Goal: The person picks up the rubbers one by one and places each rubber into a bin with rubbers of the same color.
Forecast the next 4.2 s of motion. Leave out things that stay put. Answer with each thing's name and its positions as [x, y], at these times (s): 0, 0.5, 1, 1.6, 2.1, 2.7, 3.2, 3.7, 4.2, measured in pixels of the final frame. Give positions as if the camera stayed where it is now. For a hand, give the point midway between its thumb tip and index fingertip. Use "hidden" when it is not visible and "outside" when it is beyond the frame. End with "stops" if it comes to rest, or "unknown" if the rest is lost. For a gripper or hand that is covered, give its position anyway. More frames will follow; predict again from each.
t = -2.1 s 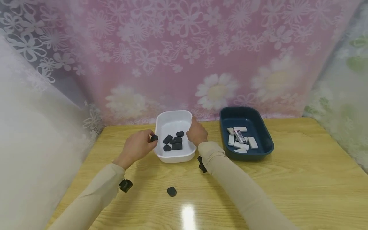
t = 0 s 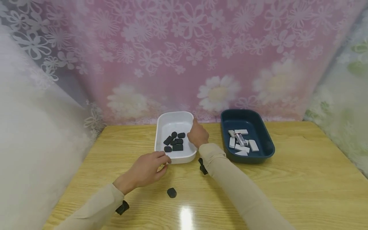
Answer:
small black rubber: [171, 192] [171, 193] [171, 193] [166, 174] [166, 132] [171, 132] hidden hidden hidden
left hand: [173, 164] [177, 192] [176, 192] [172, 174] [172, 133] [175, 133] [175, 133] [175, 133] [174, 128]

